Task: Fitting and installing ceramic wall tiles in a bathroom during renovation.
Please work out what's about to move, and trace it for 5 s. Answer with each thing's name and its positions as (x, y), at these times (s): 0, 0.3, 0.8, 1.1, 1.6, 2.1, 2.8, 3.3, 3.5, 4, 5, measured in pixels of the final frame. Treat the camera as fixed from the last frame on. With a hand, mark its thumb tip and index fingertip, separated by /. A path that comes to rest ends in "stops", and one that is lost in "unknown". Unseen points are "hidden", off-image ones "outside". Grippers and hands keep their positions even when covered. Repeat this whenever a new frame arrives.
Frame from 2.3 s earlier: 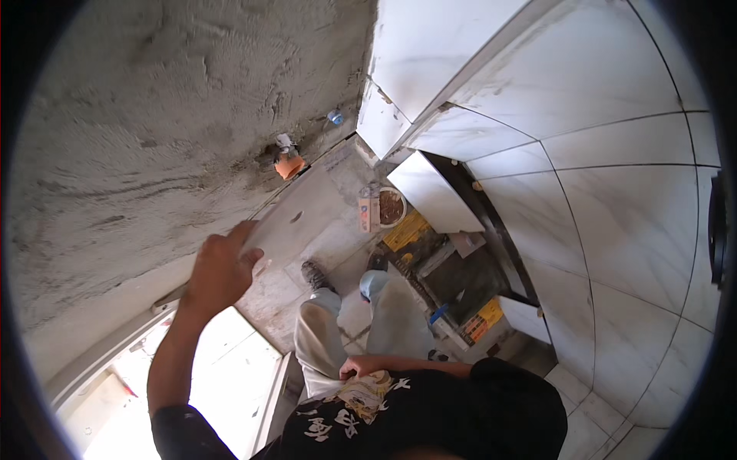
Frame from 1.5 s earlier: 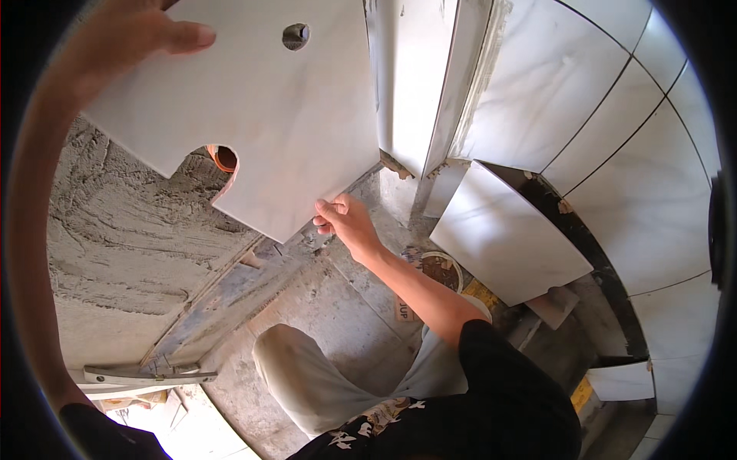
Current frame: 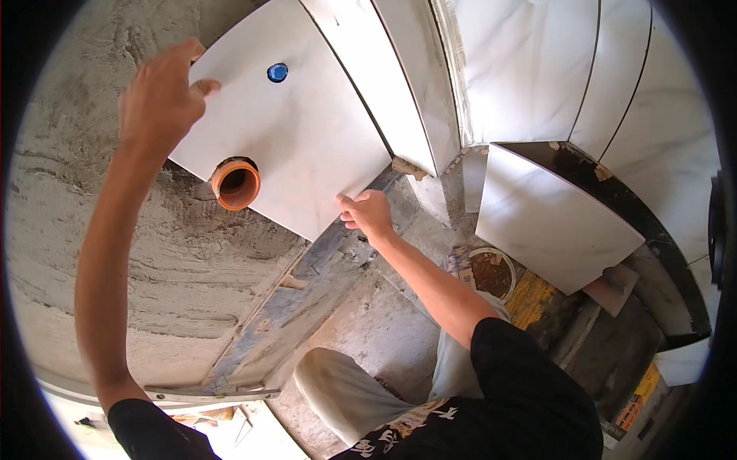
left hand: (205, 80)/(199, 50) (205, 74)/(194, 54) (199, 75)/(188, 63) (200, 73)/(190, 61) (195, 64)/(189, 54) (203, 66)/(192, 62) (205, 71)/(192, 64) (202, 77)/(192, 62) (203, 80)/(193, 59) (194, 102)/(179, 80) (178, 109)/(168, 105)
right hand: (340, 197)/(349, 209) (342, 197)/(352, 207) (344, 194)/(355, 201) (342, 194)/(354, 201) (342, 192)/(353, 199) (344, 192)/(356, 198) (345, 190)/(356, 201) (343, 195)/(355, 200) (344, 195)/(358, 193) (352, 188)/(364, 185) (349, 207)/(368, 191)

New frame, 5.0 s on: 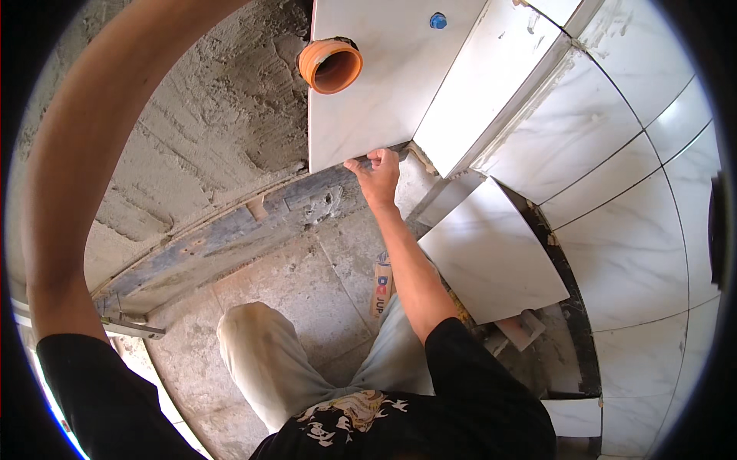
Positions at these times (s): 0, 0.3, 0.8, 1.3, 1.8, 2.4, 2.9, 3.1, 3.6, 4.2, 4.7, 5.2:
white tile with round hole and deep pipe notch: (386, 71) (385, 72) (400, 54) (439, 57) (393, 64) (393, 70) (390, 72) (389, 74) (392, 71) (381, 50) (391, 41) (394, 1)
left hand: outside outside outside outside (305, 171)/(299, 161) (304, 168)/(304, 162) (305, 168)/(304, 163) (304, 169)/(302, 163) (307, 172)/(302, 164) (307, 179)/(304, 173) (315, 178)/(312, 171) (269, 278)/(267, 268)
right hand: (347, 160)/(370, 156) (347, 161)/(375, 154) (359, 152)/(375, 150) outside outside outside outside outside outside outside (471, 3)/outside outside

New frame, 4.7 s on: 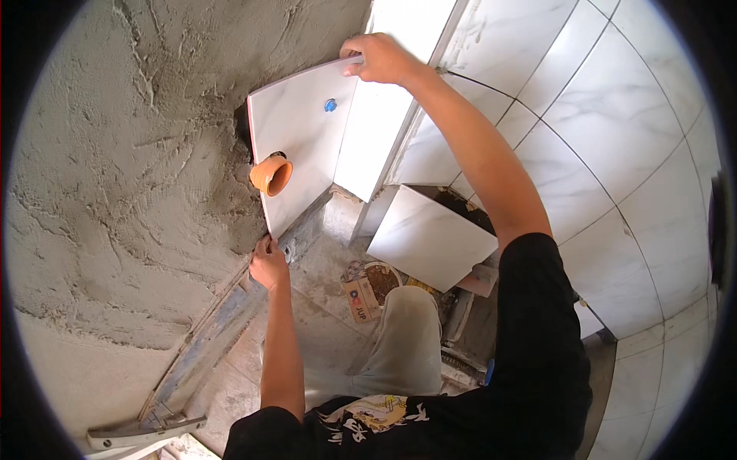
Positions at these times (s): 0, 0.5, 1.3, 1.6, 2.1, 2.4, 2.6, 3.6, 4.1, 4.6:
white tile with round hole and deep pipe notch: (302, 136) (313, 150) (317, 175) stops
white marbled tile with shallow notch: (428, 239) (428, 239) (426, 240) (430, 252) (344, 315) (177, 273) (134, 279) (160, 242) (162, 249) (161, 255)
left hand: (274, 243)/(269, 238) (273, 331)/(268, 325) (283, 393)/(274, 400) (290, 385)/(271, 373) (360, 346)/(341, 332) (241, 332)/(244, 321) (193, 333)/(196, 328) (201, 288)/(205, 288) (157, 331)/(146, 343) (116, 336)/(111, 340)
right hand: (348, 72)/(349, 57) (357, 59)/(362, 45) (456, 230)/(460, 219) (460, 238)/(466, 230) (473, 227)/(467, 202) (197, 280)/(159, 222) (100, 238)/(77, 214) (144, 190)/(124, 173) (143, 183)/(131, 172) (144, 176)/(134, 169)

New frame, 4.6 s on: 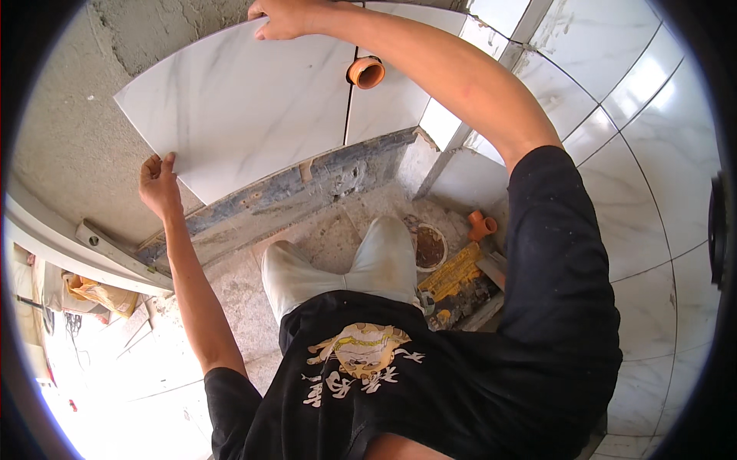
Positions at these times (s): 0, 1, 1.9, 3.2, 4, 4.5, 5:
white marbled tile with shallow notch: (244, 110) (252, 93) (253, 98) (253, 98) (249, 95) (255, 89) (253, 89)
right hand: (266, 27)/(259, 23) outside outside/(336, 2) (346, 1)/(343, 2) outside outside (346, 6)/(338, 7)

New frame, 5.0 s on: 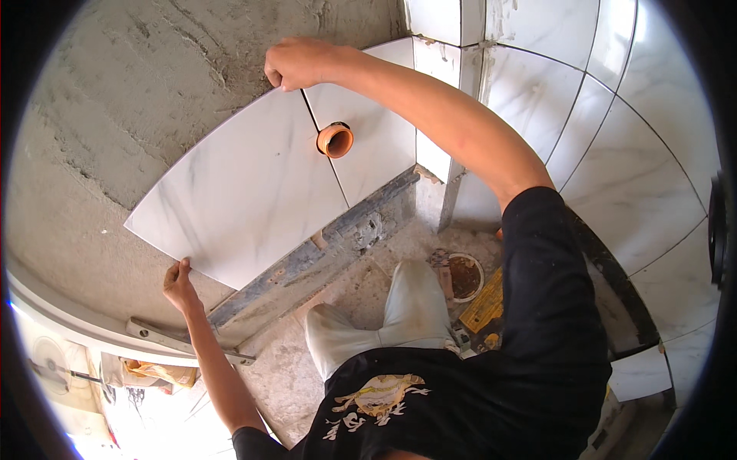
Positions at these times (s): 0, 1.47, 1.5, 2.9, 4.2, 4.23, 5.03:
white marbled tile with shallow notch: (242, 186) (248, 189) (247, 189) (201, 196) (230, 211) (229, 214) (217, 212)
left hand: (185, 259)/(183, 261) (142, 205)/(135, 192) (141, 204)/(135, 192) (102, 202)/(94, 195) (153, 171)/(152, 169) (153, 171)/(152, 168) (141, 194)/(139, 182)
right hand: (290, 82)/(283, 85) (377, 160)/(372, 161) (382, 179)/(377, 178) (358, 272)/(356, 272) (393, 288)/(391, 283) (393, 288)/(391, 283) (486, 243)/(486, 240)

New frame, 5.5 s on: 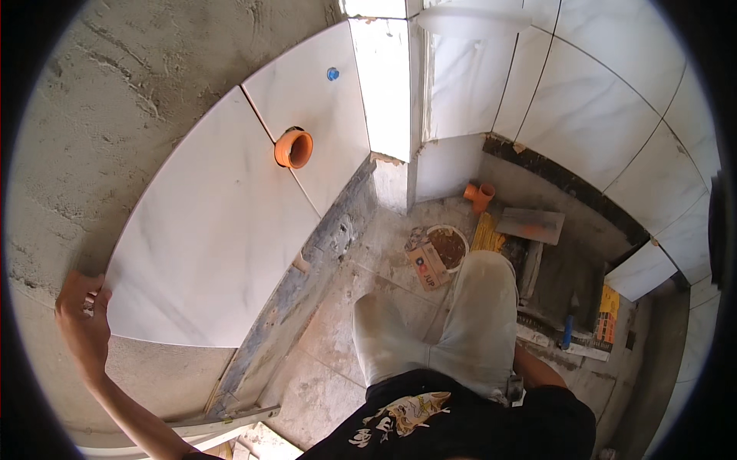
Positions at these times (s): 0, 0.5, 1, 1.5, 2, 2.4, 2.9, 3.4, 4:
white marbled tile with shallow notch: (213, 236) (216, 239) (217, 238) (229, 240) (225, 249) (228, 354) (276, 349) (288, 332) (289, 330)
left hand: (101, 297)/(97, 287) (97, 293)/(93, 282) (93, 290)/(90, 282) (113, 281)/(96, 268) (131, 272)/(106, 263) (159, 383)/(129, 375) (235, 386)/(219, 384) (247, 359)/(235, 357) (238, 355)/(226, 354)
right hand: (487, 332)/(485, 330) (487, 314)/(489, 313) (469, 281)/(470, 271) (475, 279)/(476, 270) (429, 231)/(427, 222) (386, 236)/(380, 206) (285, 300)/(281, 285) (297, 289)/(298, 272) (348, 309)/(351, 305)

